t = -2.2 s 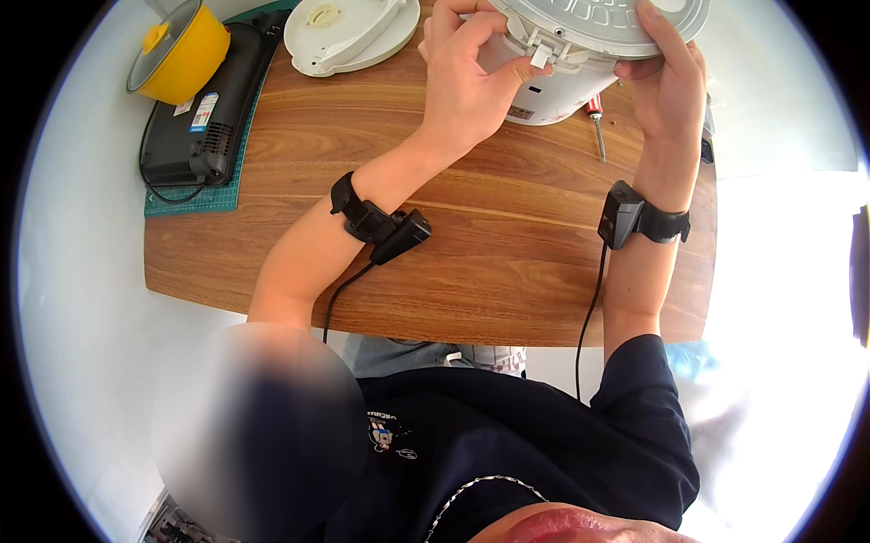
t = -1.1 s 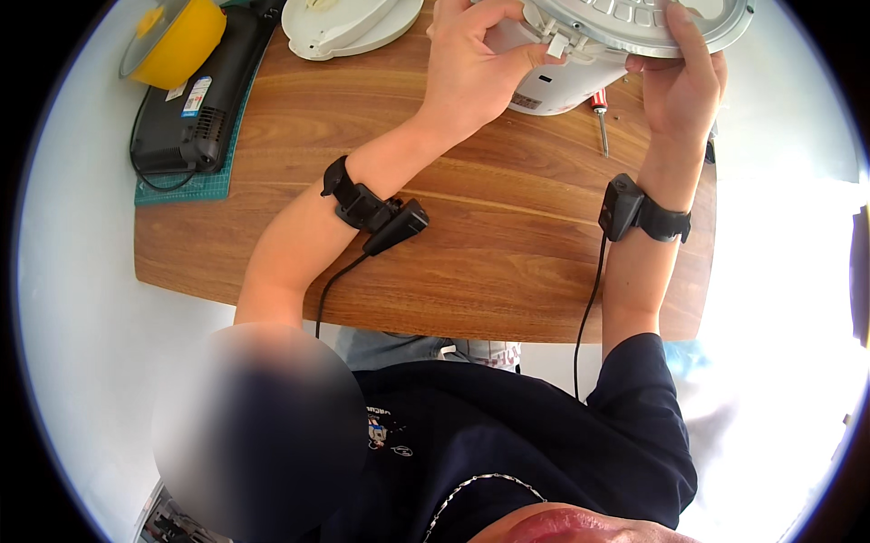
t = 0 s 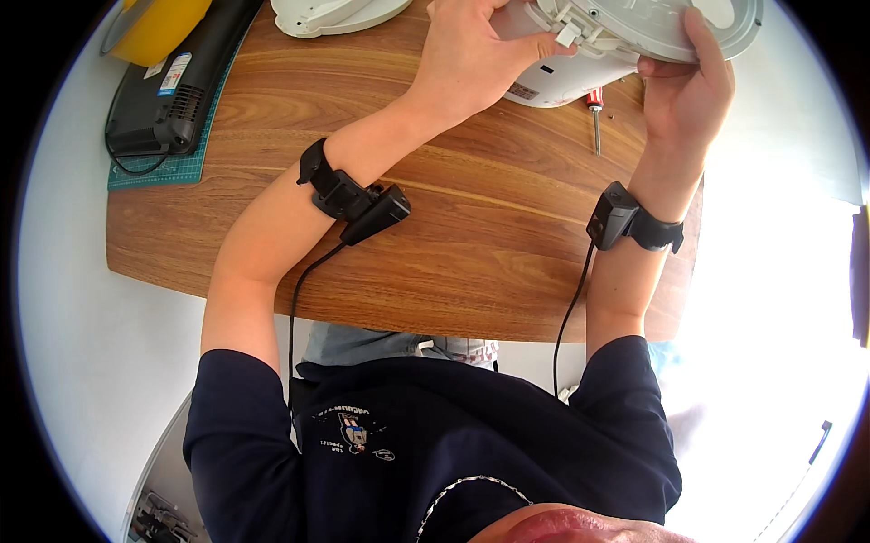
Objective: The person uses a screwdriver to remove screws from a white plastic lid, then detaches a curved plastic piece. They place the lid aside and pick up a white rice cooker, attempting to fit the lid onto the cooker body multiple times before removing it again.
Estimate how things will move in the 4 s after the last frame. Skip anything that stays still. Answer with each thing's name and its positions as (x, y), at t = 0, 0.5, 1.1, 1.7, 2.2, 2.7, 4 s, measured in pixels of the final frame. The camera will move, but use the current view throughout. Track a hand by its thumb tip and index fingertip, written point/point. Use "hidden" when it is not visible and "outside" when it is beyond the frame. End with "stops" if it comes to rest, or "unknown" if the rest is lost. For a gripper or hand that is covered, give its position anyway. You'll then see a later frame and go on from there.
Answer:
round white lid with metal inner plate: (655, 14) (674, 19) (667, 21) (679, 28) (688, 11) (706, 11) (585, 138)
left hand: (563, 47)/(540, 2) (561, 48)/(550, 9) (555, 45)/(541, 11) (551, 46)/(541, 6) (564, 46)/(555, 2) (570, 45)/(566, 4) (568, 31)/(567, 11)
right hand: (701, 22)/outside (716, 28)/(701, 4) (705, 22)/(686, 8) (715, 24)/(700, 4) (726, 41)/(706, 19) (733, 51)/(725, 29) (638, 173)/(634, 88)

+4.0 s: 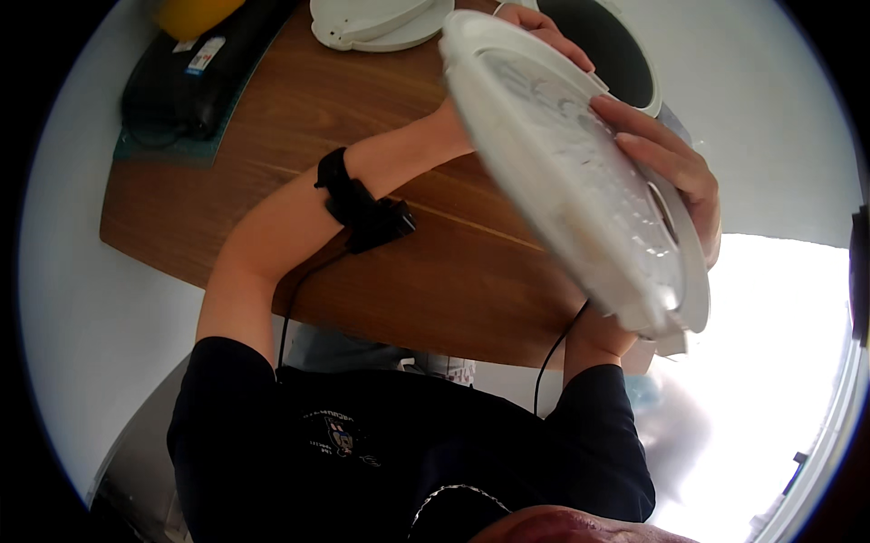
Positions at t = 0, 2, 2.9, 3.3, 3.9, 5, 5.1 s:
round white lid with metal inner plate: (578, 176) (645, 53) (646, 50) (633, 53) (680, 109) (719, 70) (728, 82)
left hand: (572, 80)/(574, 61) (546, 77)/(555, 41) (556, 59)/(566, 47) (563, 49)/(574, 19) (580, 53)/(585, 24) (603, 77)/(615, 51) (606, 79)/(617, 54)
right hand: (619, 208)/(624, 137) (682, 156)/(672, 97) (714, 95)/(683, 65) (714, 79)/(686, 52) (728, 100)/(701, 62) (699, 127)/(683, 90) (700, 132)/(691, 91)

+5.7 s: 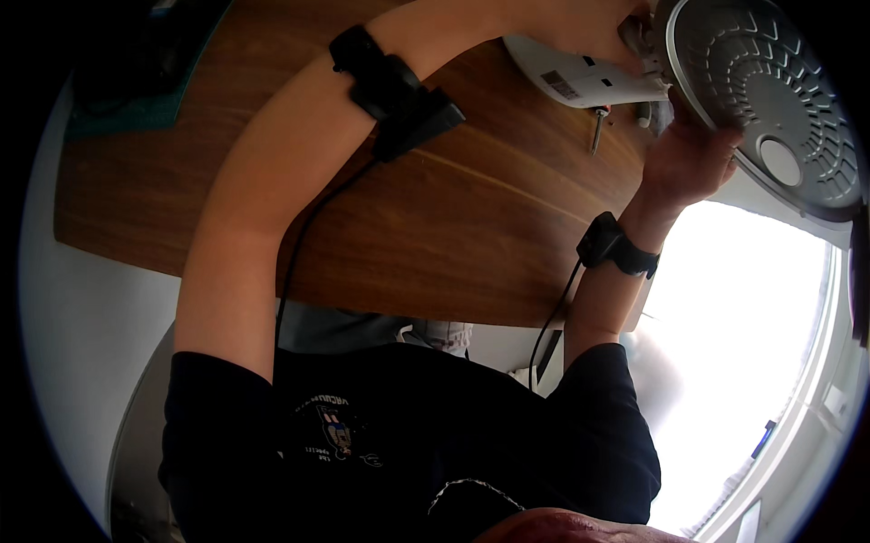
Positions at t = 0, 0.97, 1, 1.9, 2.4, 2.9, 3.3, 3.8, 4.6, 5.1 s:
round white lid with metal inner plate: (768, 102) (779, 97) (783, 92) (639, 20) (413, 157) (463, 148) (485, 166) (497, 170) stops
left hand: (643, 67)/(656, 42) (697, 35)/(706, 13) (714, 16)/outside unknown
right hand: (736, 136)/(733, 94) (750, 133)/(735, 93) (749, 128)/(731, 90) (755, 144)/(713, 86) (573, 139)/(567, 98) (567, 153)/(566, 152) (534, 154)/(549, 119) (548, 150)/(559, 124) (544, 150)/(563, 137) (544, 148)/(562, 136)

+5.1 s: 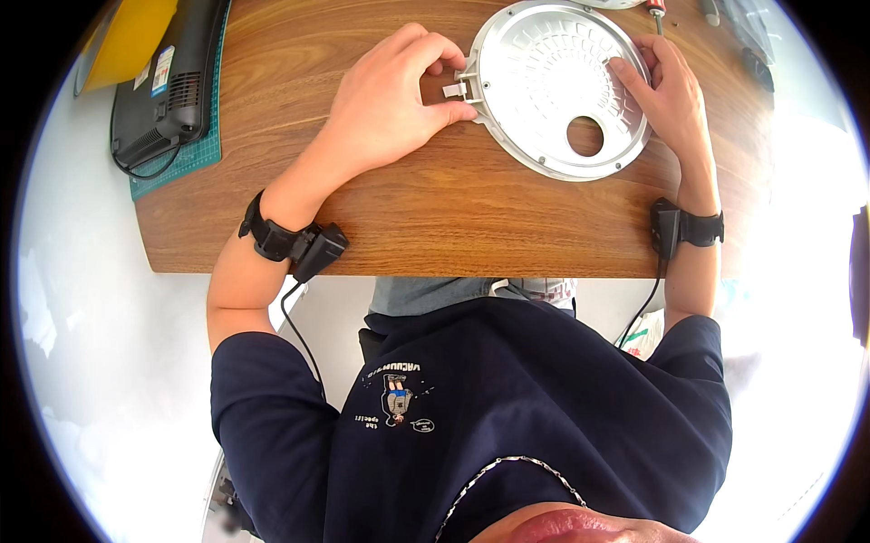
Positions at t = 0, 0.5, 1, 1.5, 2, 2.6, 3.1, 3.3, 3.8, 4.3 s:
round white lid with metal inner plate: (560, 90) (559, 90) (544, 101) (543, 98) (543, 97) (542, 125) stops
screwdriver with flag-pattern handle: (657, 11) (657, 11) (657, 11) (664, 21) (709, 22) (676, 48) (664, 43) (663, 45) (656, 44) (651, 47)
left hand: (468, 110)/(451, 72) (455, 99)/(449, 74) (424, 96)/(428, 75) (422, 93)/(428, 69) (422, 92)/(427, 68) (420, 101)/(434, 75) (420, 99)/(435, 73) unknown
right hand: (613, 62)/(633, 45) (636, 55)/(643, 46) (638, 46)/(664, 24) (653, 47)/(669, 52) (702, 48)/(689, 36) (631, 56)/(627, 49) (625, 56)/(619, 46) (627, 57)/(619, 46) (623, 57)/(614, 41) (621, 56)/(616, 50)

